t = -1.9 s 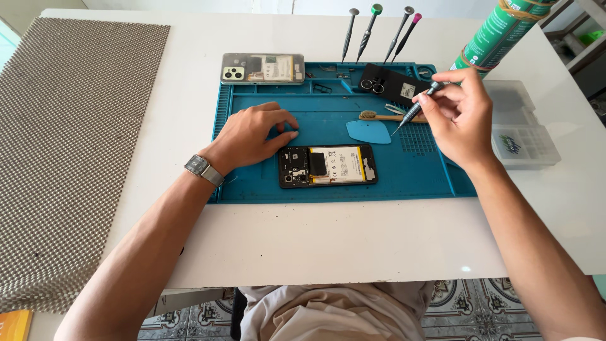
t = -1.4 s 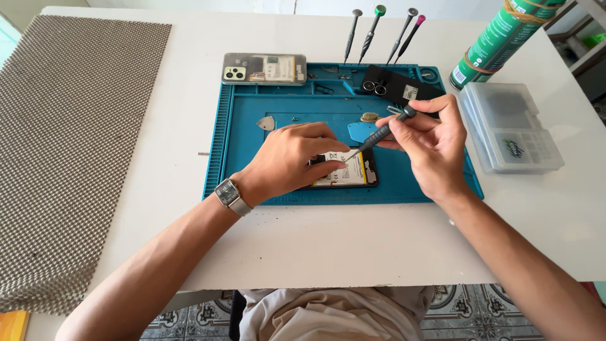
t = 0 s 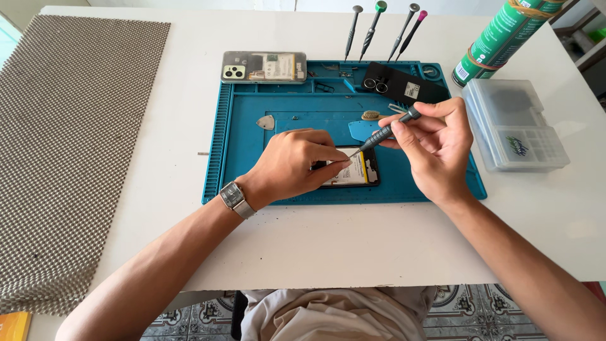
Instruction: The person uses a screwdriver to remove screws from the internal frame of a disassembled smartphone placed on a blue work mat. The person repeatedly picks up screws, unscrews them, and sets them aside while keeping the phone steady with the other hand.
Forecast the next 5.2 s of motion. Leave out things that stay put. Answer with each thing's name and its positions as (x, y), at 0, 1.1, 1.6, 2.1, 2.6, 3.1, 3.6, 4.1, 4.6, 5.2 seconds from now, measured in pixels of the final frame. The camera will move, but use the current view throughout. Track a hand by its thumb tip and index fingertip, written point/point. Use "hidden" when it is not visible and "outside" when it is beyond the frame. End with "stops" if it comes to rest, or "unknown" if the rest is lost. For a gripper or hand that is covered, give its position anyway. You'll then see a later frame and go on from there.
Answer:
right hand: (399, 124)/(419, 110) (393, 131)/(418, 103) (386, 131)/(402, 104) (381, 135)/(395, 111) (384, 138)/(390, 113) (382, 144)/(386, 115) (389, 147)/(394, 121) (387, 141)/(397, 122) (389, 149)/(397, 120) (383, 151)/(395, 120)

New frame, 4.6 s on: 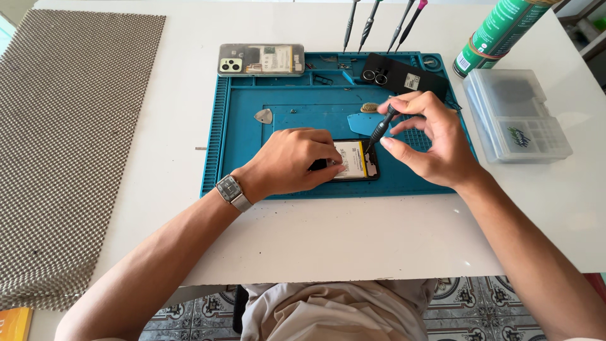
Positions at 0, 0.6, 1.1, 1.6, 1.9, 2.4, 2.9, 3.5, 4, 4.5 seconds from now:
dark grey precision screwdriver: (381, 128) (381, 128) (378, 127) (376, 127) (378, 127) (381, 124) (379, 125) (380, 123) (380, 123) (358, 112)
left hand: (340, 170)/(332, 164) (340, 168)/(333, 164) (338, 169)/(332, 164) (323, 145)/(319, 145) (263, 105)/(266, 100) (280, 124)/(283, 115) (281, 124)/(290, 108) (282, 124)/(293, 110) (283, 124)/(293, 112) (285, 123)/(289, 104)
right hand: (387, 142)/(395, 113) (382, 144)/(393, 112) (381, 148)/(390, 112) (379, 151)/(386, 105) (379, 139)/(389, 103) (381, 134)/(395, 98) (378, 135)/(391, 99) (380, 133)/(394, 96) (379, 134)/(393, 99) (360, 128)/(373, 87)

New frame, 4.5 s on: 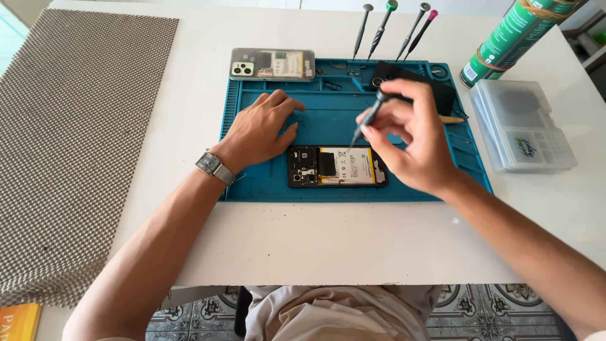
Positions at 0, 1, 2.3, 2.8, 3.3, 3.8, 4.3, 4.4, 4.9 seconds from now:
dark grey precision screwdriver: (368, 117) (326, 97) (327, 95) (327, 95) (324, 99) (332, 86) (411, 108) (420, 118) (414, 118)
left hand: (294, 127)/(298, 108) (293, 129)/(300, 120) (300, 130)/(299, 125) (299, 128)/(299, 124) (299, 128)/(301, 123) (308, 130)/(306, 115) (318, 134)/(315, 128) (330, 136)/(325, 131) outside/(468, 325)
right hand: (370, 133)/(384, 93) (326, 103)/(340, 71) (325, 102)/(343, 71) (325, 102)/(344, 72) (323, 105)/(340, 74) (330, 95)/(349, 62) (407, 115)/(433, 80) (418, 122)/(442, 85) (416, 124)/(435, 88)

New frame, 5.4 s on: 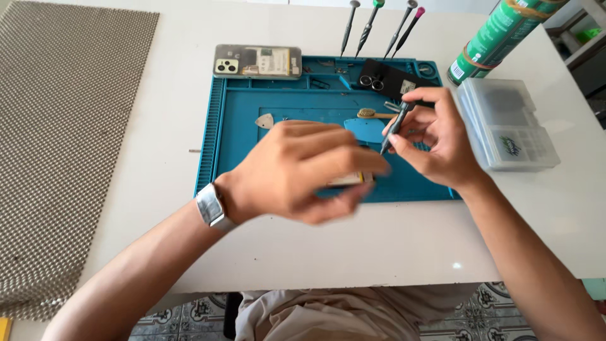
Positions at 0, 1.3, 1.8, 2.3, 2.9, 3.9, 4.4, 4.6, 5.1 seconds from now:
dark grey precision screwdriver: (396, 126) (393, 138) (393, 140) (392, 140) (391, 142) (388, 140) (387, 140) (387, 136) (400, 120)
left hand: (366, 192)/(380, 171) (339, 187)/(360, 140) (339, 187)/(359, 142) (338, 187)/(356, 143) (329, 167)/(339, 128) (268, 112)/(275, 109) (279, 125)/(288, 117) (281, 123)/(290, 114) (280, 125)/(287, 111)
right hand: (393, 138)/(408, 100) (401, 139)/(406, 130) (404, 139)/(408, 131) (403, 144)/(406, 131) (397, 152)/(401, 131) (389, 160)/(392, 124) (387, 159)/(394, 124) (383, 150)/(390, 116) (398, 128)/(417, 90)

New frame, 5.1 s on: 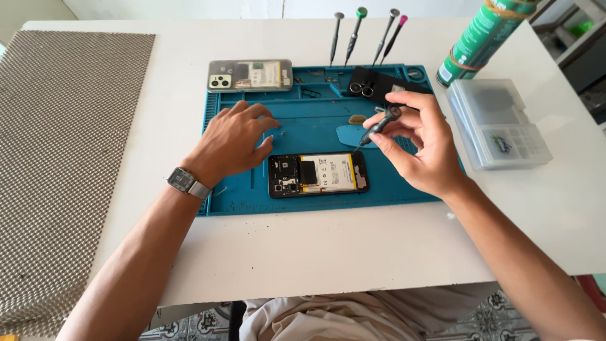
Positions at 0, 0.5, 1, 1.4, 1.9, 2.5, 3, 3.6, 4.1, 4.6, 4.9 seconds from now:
dark grey precision screwdriver: (376, 129) (312, 96) (298, 110) (298, 112) (298, 113) (297, 114) (295, 114) (298, 112) (359, 127) (367, 140) (366, 142)
right hand: (375, 136)/(388, 99) (312, 101)/(317, 69) (300, 115)/(307, 93) (297, 117)/(303, 97) (298, 117)/(303, 99) (298, 117)/(302, 100) (296, 118)/(300, 100) (298, 116)/(308, 91) (361, 131)/(375, 102) (367, 145)/(377, 114) (365, 146)/(375, 116)

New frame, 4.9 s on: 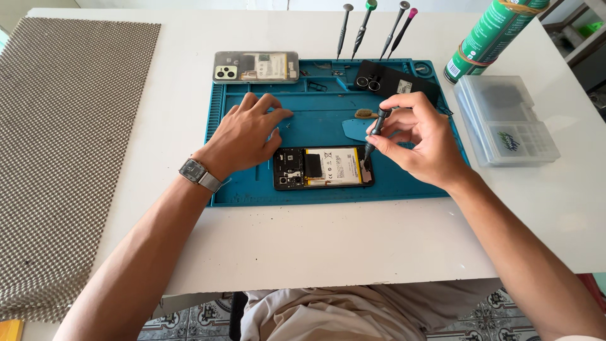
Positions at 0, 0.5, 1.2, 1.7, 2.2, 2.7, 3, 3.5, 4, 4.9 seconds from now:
dark grey precision screwdriver: (375, 134) (373, 137) (373, 141) (369, 141) (369, 142) (371, 141) (371, 143) (374, 138) (369, 145) (373, 140)
left hand: (276, 134)/(286, 114) (276, 135)/(286, 114) (275, 134)/(286, 114) (275, 134)/(286, 113) (275, 133)/(286, 114) (274, 133)/(285, 113) (275, 134)/(286, 114) (274, 132)/(285, 112) (310, 151)/(308, 115) (328, 205)/(333, 141)
right hand: (374, 138)/(385, 108) (372, 144)/(385, 115) (379, 143)/(386, 126) (376, 150)/(380, 129) (367, 153)/(378, 128) (371, 151)/(386, 128) (376, 151)/(387, 132) (369, 142)/(391, 123) (374, 154)/(385, 130) (362, 145)/(379, 123)

